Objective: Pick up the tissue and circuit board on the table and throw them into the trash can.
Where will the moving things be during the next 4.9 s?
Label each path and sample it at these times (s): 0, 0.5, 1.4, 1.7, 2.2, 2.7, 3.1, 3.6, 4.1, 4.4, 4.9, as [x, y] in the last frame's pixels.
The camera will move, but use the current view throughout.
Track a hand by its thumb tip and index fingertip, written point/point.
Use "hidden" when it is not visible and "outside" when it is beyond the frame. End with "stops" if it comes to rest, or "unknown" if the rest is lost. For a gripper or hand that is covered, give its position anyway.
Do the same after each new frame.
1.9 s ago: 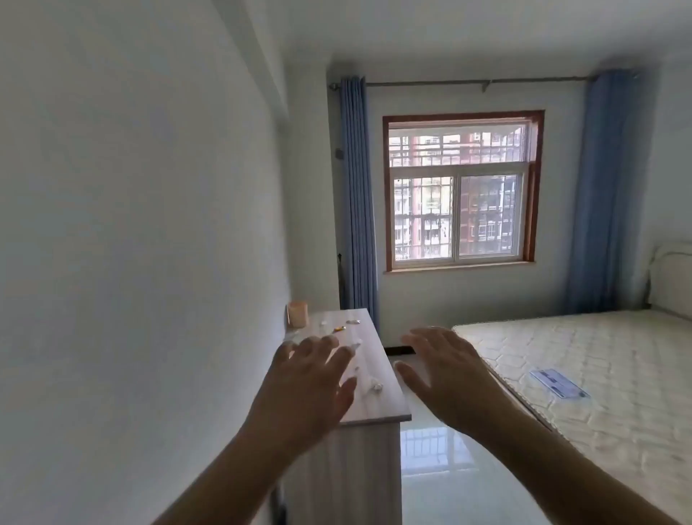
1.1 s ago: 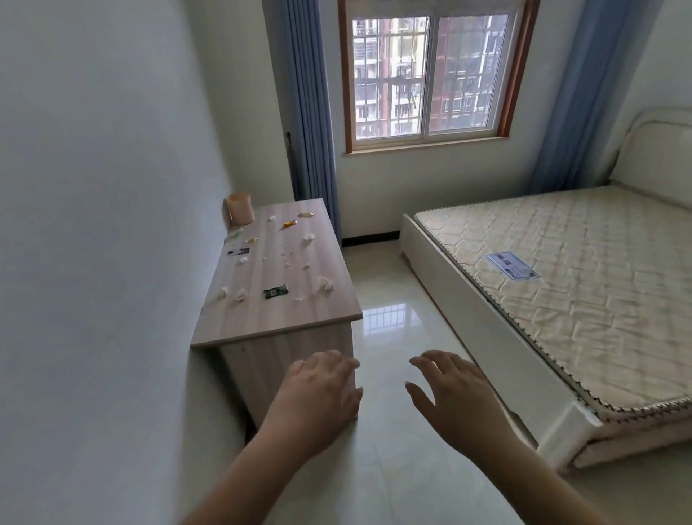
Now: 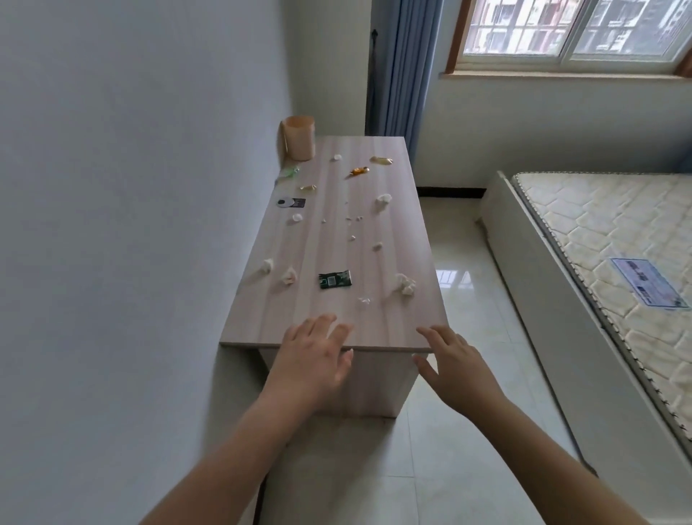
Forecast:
white tissue ball: [267, 266] [267, 266] [267, 266] [267, 266] [267, 266] [271, 272] [274, 276] [286, 276] [352, 277] [391, 262] hidden
left hand: [351, 348]/[350, 320] [365, 297]/[362, 282] [305, 289]/[308, 281] [288, 280]/[291, 271] [286, 285]/[288, 281] [273, 255]/[266, 253] [274, 279]/[264, 281] [284, 278]/[279, 279] [349, 277]/[351, 278] [400, 262]/[384, 268] [544, 302]/[522, 303]
right hand: [416, 354]/[419, 327] [407, 304]/[405, 274] [370, 280]/[378, 286] [357, 300]/[364, 298] [347, 280]/[342, 273] [319, 274]/[328, 265] [328, 286]/[340, 286] [352, 273]/[350, 274] [396, 282]/[406, 296] [440, 281]/[451, 291] [616, 331]/[628, 349]

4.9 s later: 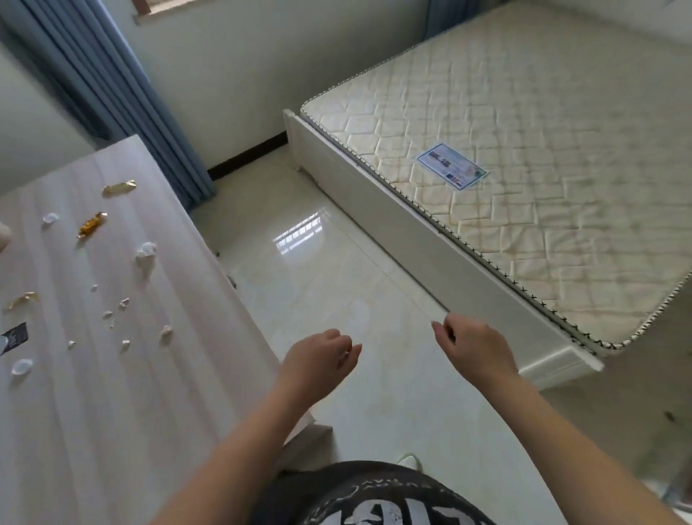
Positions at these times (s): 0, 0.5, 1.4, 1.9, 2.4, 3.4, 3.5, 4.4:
white tissue ball: hidden hidden hidden [221, 105] [118, 137] outside outside hidden
left hand: [357, 345]/[336, 361] [397, 264]/[381, 277] [265, 145]/[256, 158] [224, 101]/[220, 115] [118, 135]/[123, 143] outside outside outside
right hand: [438, 324]/[456, 342] [464, 281]/[483, 294] [329, 138]/[342, 140] [266, 91]/[279, 92] [152, 116]/[165, 109] outside outside outside

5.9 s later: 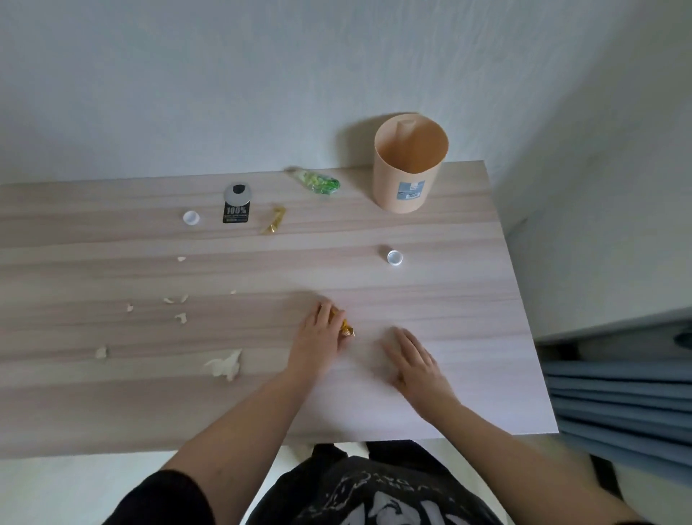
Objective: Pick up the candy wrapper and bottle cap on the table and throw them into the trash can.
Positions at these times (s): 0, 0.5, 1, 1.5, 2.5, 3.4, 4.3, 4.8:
orange foil candy wrapper: [343, 326] [311, 332] [279, 338] [245, 344] [271, 303] [230, 288] [269, 237] [370, 153]
thin gold wrapper strip: [277, 220] [277, 220] [277, 220] [277, 220] [277, 220] [277, 220] [312, 219] hidden
left hand: [349, 337]/[341, 314] [313, 332]/[308, 333] [240, 364]/[222, 347] [243, 353]/[239, 344] [275, 303]/[267, 301] [229, 290]/[227, 289] [264, 237]/[266, 235] [361, 151]/[370, 147]
right hand: [395, 375]/[385, 339] [408, 339]/[393, 325] [351, 316]/[367, 339] [372, 300]/[376, 316] [395, 260]/[395, 250] [283, 228]/[297, 219] [301, 203]/[315, 205] [419, 103]/[434, 118]

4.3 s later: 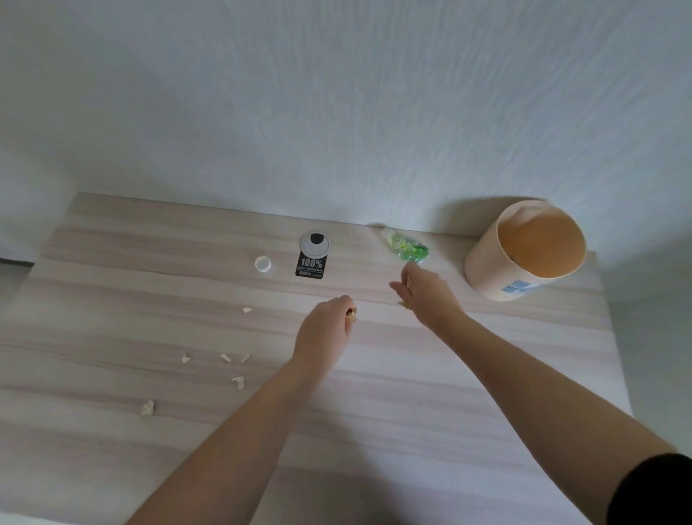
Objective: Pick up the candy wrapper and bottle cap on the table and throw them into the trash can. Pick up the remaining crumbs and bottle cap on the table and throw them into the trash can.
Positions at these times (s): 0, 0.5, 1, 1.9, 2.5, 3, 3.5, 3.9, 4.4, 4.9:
orange foil candy wrapper: [351, 315] [496, 252] [519, 233] hidden hidden hidden hidden hidden hidden hidden
left hand: [346, 315]/[349, 313] [486, 249]/[496, 244] [518, 235]/[525, 225] [556, 258]/[548, 237] [411, 330]/[409, 295] [214, 396]/[209, 362] [164, 418]/[154, 376] [229, 394]/[209, 354] [268, 323]/[253, 292] [259, 302]/[261, 272]
right hand: [393, 282]/[407, 287] [569, 206]/[580, 224] [516, 240]/[525, 218] [606, 259]/[603, 236] [492, 293]/[492, 263] [332, 341]/[334, 310] [281, 390]/[287, 353] [305, 390]/[315, 354] [349, 331]/[357, 301] [384, 263]/[397, 239]

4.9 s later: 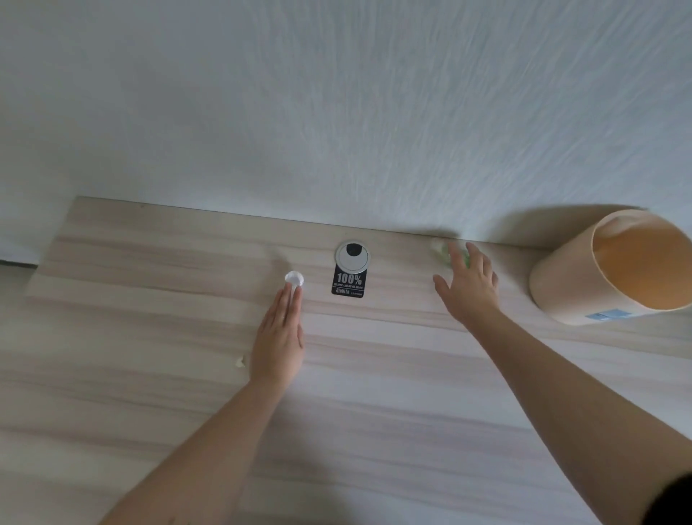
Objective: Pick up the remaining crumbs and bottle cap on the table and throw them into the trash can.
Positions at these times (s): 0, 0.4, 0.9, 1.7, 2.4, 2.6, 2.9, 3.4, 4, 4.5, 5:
green and clear candy wrapper: [452, 254] [444, 268] [441, 320] [363, 330] [303, 339] [325, 326] [358, 325] [401, 352] outside outside hidden
white bottle cap: [294, 279] [294, 279] [294, 279] [294, 279] [294, 279] [294, 279] [294, 269] [303, 284] [397, 420] outside outside
left hand: [292, 324]/[295, 289] [281, 339]/[299, 303] [284, 330]/[292, 308] [250, 364]/[241, 349] [249, 361]/[229, 362] [251, 328]/[238, 332] [274, 268]/[282, 255] [296, 286]/[289, 283] [370, 417]/[356, 418] outside outside
right hand: [438, 278]/[452, 249] [456, 281]/[447, 269] [423, 310]/[447, 334] [336, 342]/[328, 330] [290, 335]/[296, 337] [308, 322]/[313, 322] [349, 325]/[338, 319] [394, 353]/[379, 348] [501, 513]/outside outside outside

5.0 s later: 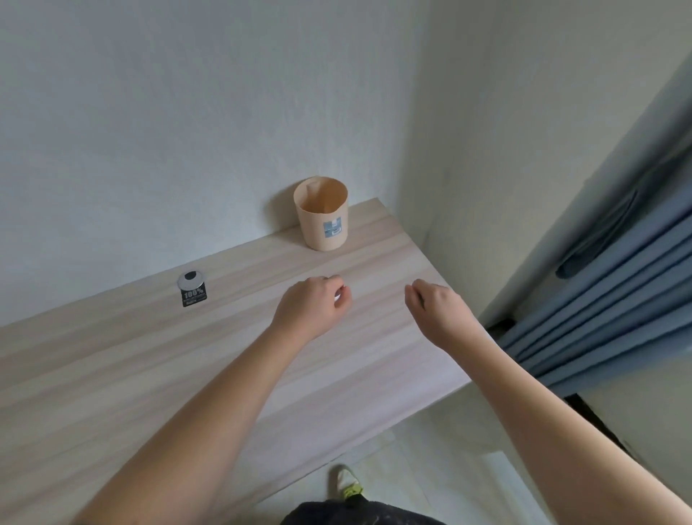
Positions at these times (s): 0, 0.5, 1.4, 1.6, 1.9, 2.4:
green and clear candy wrapper: hidden hidden [319, 192] [330, 216] stops
white bottle cap: [337, 296] [332, 233] [305, 194] [306, 193] hidden hidden
left hand: [342, 291]/[331, 299] [337, 230]/[327, 237] [307, 186]/[303, 194] [307, 186]/[302, 191] [326, 186]/[323, 181] [330, 190]/[327, 187]
right hand: [412, 289]/[429, 306] [404, 218]/[405, 226] [316, 189]/[311, 186] [325, 193]/[314, 185] [339, 176]/[331, 180] [361, 172]/[354, 166]

